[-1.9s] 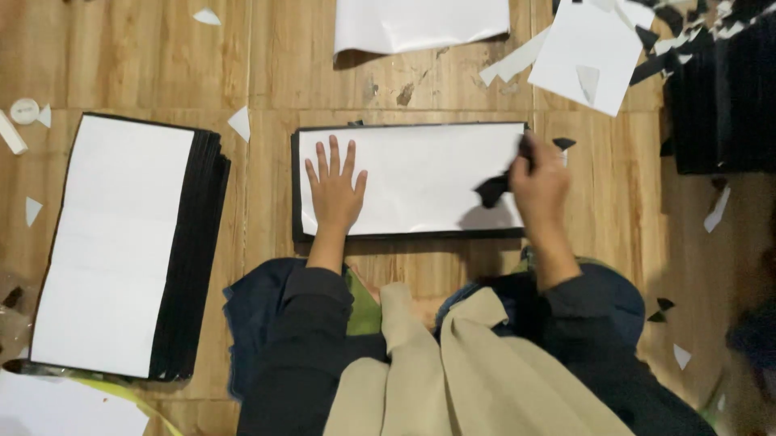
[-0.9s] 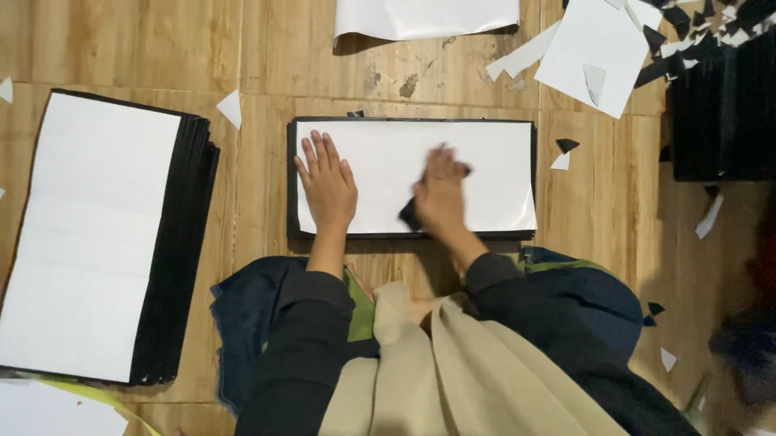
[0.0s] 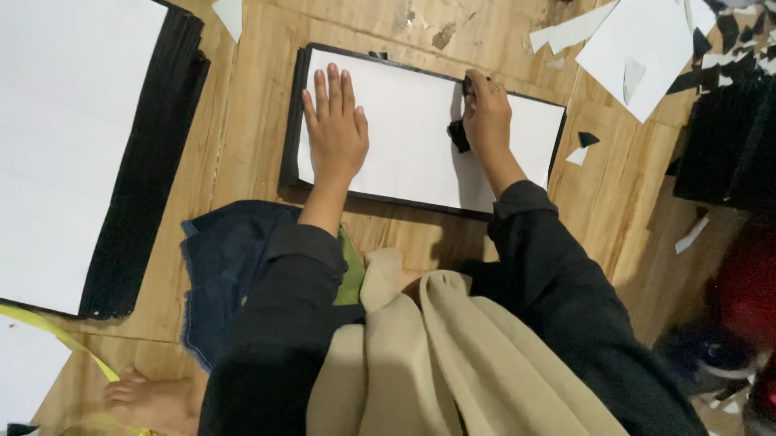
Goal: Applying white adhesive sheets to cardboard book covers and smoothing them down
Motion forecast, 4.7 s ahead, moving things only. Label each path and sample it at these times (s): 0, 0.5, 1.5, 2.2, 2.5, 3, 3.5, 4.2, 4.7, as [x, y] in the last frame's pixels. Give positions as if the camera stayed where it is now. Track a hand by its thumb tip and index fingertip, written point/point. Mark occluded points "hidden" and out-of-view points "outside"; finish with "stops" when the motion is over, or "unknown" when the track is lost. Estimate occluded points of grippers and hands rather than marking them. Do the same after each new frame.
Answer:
black wiping cloth: [463, 124] [443, 202] [404, 122] [419, 155] [541, 228] [547, 211] stops
left hand: [359, 106]/[344, 70] [359, 106]/[344, 70] [359, 110]/[344, 74] [356, 109]/[343, 71] [356, 109]/[346, 75] [359, 110]/[337, 74] [237, 77]/[256, 56] [294, 144]/[283, 137] [297, 151]/[283, 140]
right hand: [478, 102]/[468, 78] [445, 197]/[444, 177] [410, 100]/[410, 81] [387, 161]/[403, 120] [545, 181]/[569, 168] unknown

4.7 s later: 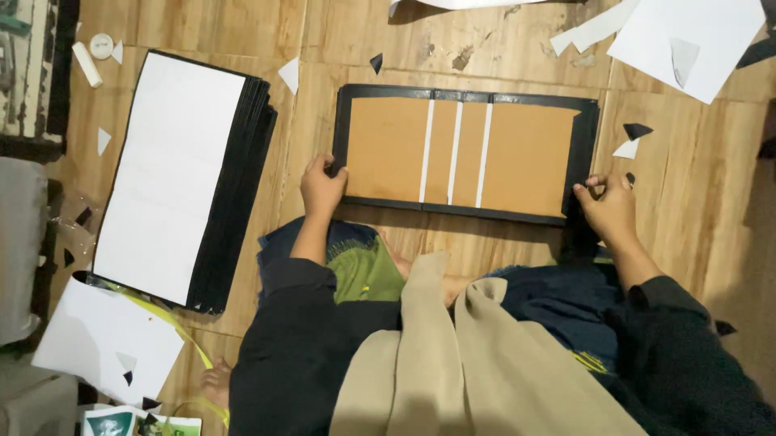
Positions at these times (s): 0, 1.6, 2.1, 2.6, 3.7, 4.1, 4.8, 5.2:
white adhesive sheet: [467, 4] [684, 46] [536, 27] [506, 87] [468, 150] [454, 151] stops
left hand: [345, 169]/[335, 161] [485, 35]/[518, 32] outside/[37, 15] [262, 36]/[232, 44] [339, 113]/[345, 96] stops
right hand: [581, 184]/[592, 185] [724, 47]/[759, 45] unknown

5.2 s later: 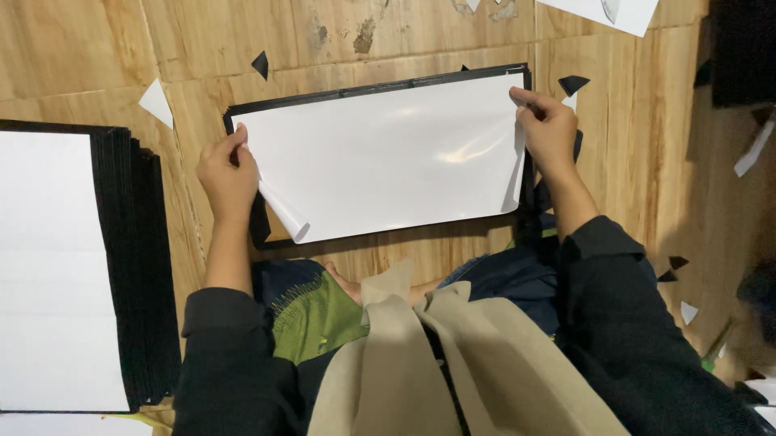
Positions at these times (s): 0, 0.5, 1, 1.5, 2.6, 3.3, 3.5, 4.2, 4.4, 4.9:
black wiping cloth: [574, 150] [574, 150] [574, 150] [574, 150] [574, 150] [574, 150] [574, 150] [560, 154] [512, 129] [339, 97]
white adhesive sheet: [383, 159] [388, 154] [401, 153] [399, 157] [406, 160] [389, 156] [386, 155] [376, 162] stops
black triangular scrap: [572, 84] [572, 84] [572, 84] [572, 84] [572, 84] [607, 98] [636, 52] hidden hidden hidden
white triangular scrap: [570, 102] [570, 102] [570, 102] [570, 102] [570, 102] [582, 89] [564, 99] stops
left hand: [241, 148]/[242, 131] [360, 96]/[367, 66] [483, 101]/[472, 105] [486, 105]/[480, 101] [496, 106]/[489, 107] [485, 131]/[513, 97] [516, 145]/[515, 93] [310, 185]/[277, 150] [311, 183]/[284, 147] [307, 183]/[286, 150]
right hand: [521, 111]/[513, 91] [510, 114]/[534, 87] [517, 116]/[502, 112] [509, 86]/[486, 81] [579, 99]/[576, 95] [599, 90]/[620, 70] [581, 99]/[634, 58] [556, 151]/[589, 116] [519, 112]/[524, 86] [340, 121]/[328, 95]

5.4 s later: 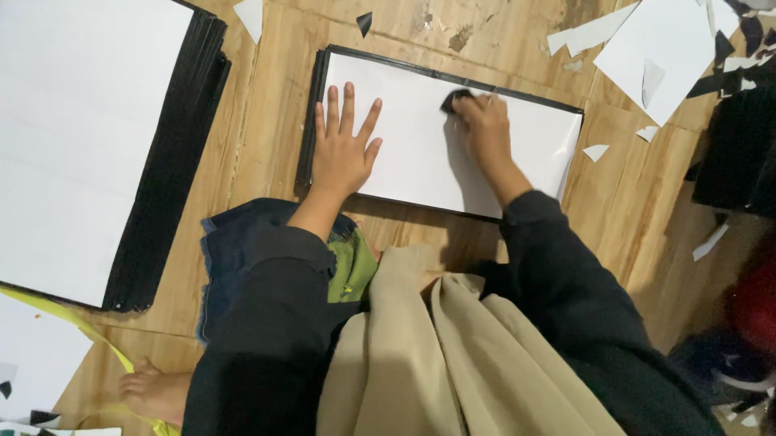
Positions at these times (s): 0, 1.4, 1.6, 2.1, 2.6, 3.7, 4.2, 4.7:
black wiping cloth: [460, 103] [568, 157] [576, 184] [464, 141] [427, 165] [332, 155] [380, 89] [516, 130]
left hand: [382, 138]/[379, 100] [380, 135]/[383, 101] [381, 139]/[384, 103] [380, 140]/[384, 104] [296, 104]/[300, 101] [252, 127]/[274, 100] [377, 137]/[367, 97] [371, 127]/[361, 91]
right hand: [462, 115]/[455, 105] [534, 166]/[563, 148] [591, 181]/[591, 177] [446, 147]/[456, 109] [420, 193]/[422, 158] [338, 185]/[318, 157] [377, 97]/[373, 59] [513, 135]/[535, 104]

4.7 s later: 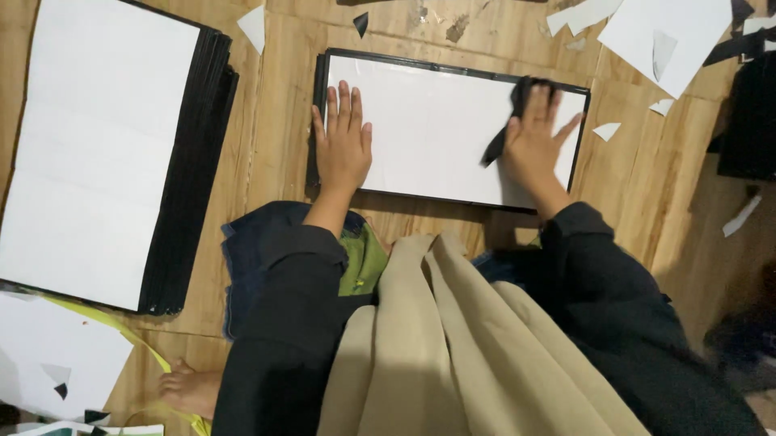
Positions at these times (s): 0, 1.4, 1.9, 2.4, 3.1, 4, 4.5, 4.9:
black wiping cloth: [515, 115] [633, 239] stops
white adhesive sheet: outside outside outside outside outside outside [543, 58] [584, 139]
left hand: [369, 124]/[357, 90] [347, 130]/[314, 108] [350, 128]/[317, 107] [332, 118]/[308, 101] [329, 142]/[302, 120] outside [583, 151]/[607, 148] [555, 227]/[573, 229]

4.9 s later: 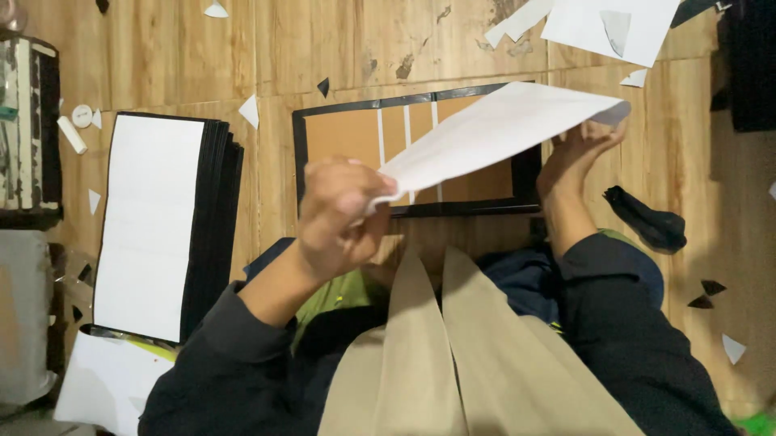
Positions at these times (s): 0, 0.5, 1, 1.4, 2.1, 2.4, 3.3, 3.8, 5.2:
white adhesive sheet: [503, 127] [393, 123] [429, 132] [432, 172] [426, 155] [415, 158] [410, 149] [408, 147] [401, 153]
left hand: [388, 197]/[384, 193] [201, 105]/[180, 121] [224, 99]/[195, 113] [298, 143]/[303, 134] [295, 133]/[297, 120] [296, 131]/[298, 117] [300, 125]/[302, 119] [302, 147]/[294, 117] [396, 153]/[392, 124]
right hand: [573, 114]/[630, 112] [600, 87]/[598, 92] [583, 97]/[599, 90] [540, 135]/[538, 126] [534, 124]/[522, 102] [530, 119]/[526, 102] [520, 106]/[518, 96] [523, 113]/[521, 92] [606, 178]/[623, 157]

